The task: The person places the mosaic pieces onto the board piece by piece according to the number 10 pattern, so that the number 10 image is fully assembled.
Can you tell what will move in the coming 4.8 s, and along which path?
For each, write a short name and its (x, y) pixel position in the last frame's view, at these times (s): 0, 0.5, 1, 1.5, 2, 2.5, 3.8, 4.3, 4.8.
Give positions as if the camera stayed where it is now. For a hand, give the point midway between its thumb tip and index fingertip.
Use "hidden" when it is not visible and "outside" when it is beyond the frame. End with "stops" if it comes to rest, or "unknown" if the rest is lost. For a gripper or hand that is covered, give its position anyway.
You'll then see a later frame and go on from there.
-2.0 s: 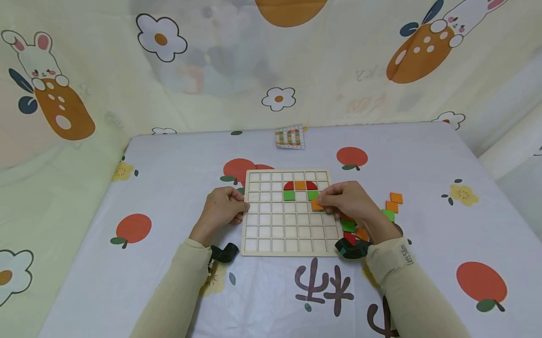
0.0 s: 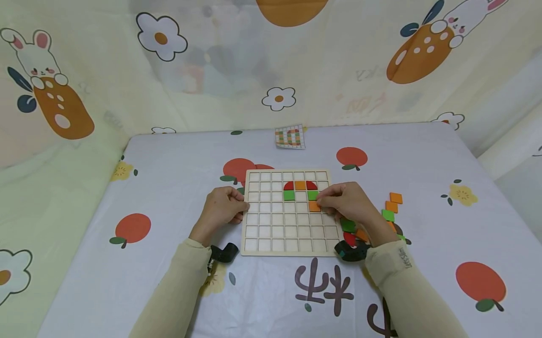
orange square tile: (373, 217) (373, 217) (372, 215) (370, 216) (367, 217) (357, 212) (291, 204) stops
right hand: (326, 199) (357, 196) (372, 206) (375, 215) (372, 216) (362, 204) (303, 199) stops

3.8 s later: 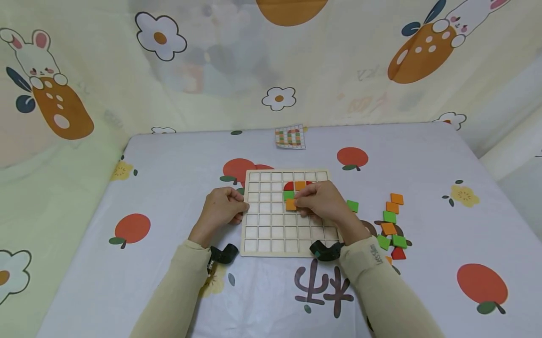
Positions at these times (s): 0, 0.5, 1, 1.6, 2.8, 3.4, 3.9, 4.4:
green square tile: (352, 206) (352, 206) (352, 206) hidden (346, 202) (322, 213) (317, 218) (316, 219)
right hand: (303, 200) (302, 202) (302, 202) (342, 196) (357, 201) (333, 208) (327, 213) (327, 213)

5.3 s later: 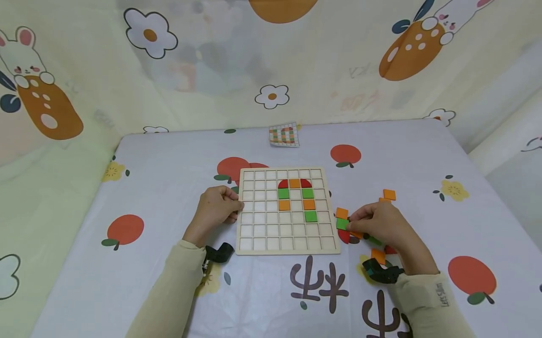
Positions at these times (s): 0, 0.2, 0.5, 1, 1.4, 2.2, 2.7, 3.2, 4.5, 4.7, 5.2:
green square tile: (342, 224) (341, 225) (341, 225) (343, 229) (343, 229) (342, 229) (342, 230) (342, 223) (286, 216) stops
right hand: (354, 224) (352, 226) (351, 224) (355, 225) (353, 226) (351, 230) (351, 229) (350, 218) (297, 209) stops

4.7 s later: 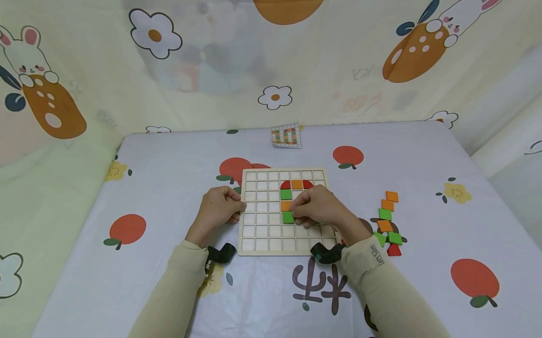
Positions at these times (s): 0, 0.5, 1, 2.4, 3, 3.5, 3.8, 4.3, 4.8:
orange square tile: (343, 214) (343, 214) (343, 214) (329, 216) (307, 225) (303, 229) stops
right hand: (299, 211) (299, 211) (333, 203) (337, 209) (317, 219) (313, 222) (313, 222) (313, 222) (322, 216)

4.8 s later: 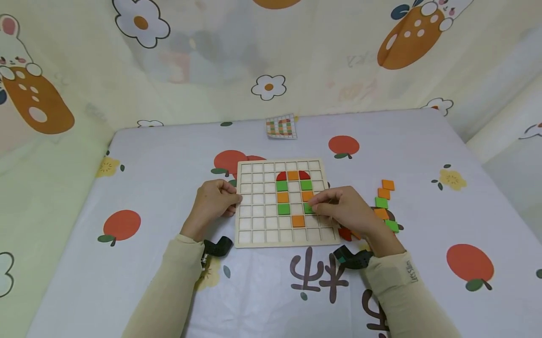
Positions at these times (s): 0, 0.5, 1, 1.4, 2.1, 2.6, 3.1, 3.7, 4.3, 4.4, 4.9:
red quarter-circle tile: hidden (344, 234) (344, 234) (339, 228) (298, 221) (287, 219) stops
right hand: (319, 206) (347, 228) (351, 235) (346, 224) (309, 216) (298, 216) (296, 217) (297, 219) (371, 215) (381, 220) (393, 229)

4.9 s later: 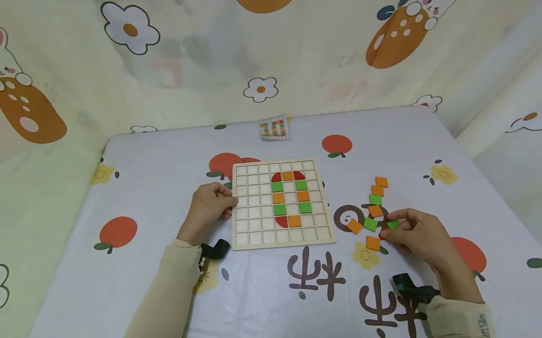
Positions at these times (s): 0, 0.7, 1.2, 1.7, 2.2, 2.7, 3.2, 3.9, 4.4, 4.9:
red quarter-circle tile: (385, 233) (387, 236) (392, 242) (393, 244) (393, 246) (397, 259) (379, 234) (330, 221) (313, 217) (308, 220)
right hand: (388, 225) (391, 237) (394, 242) (396, 245) (396, 244) (399, 251) (377, 228) (338, 213) (322, 211) (318, 213)

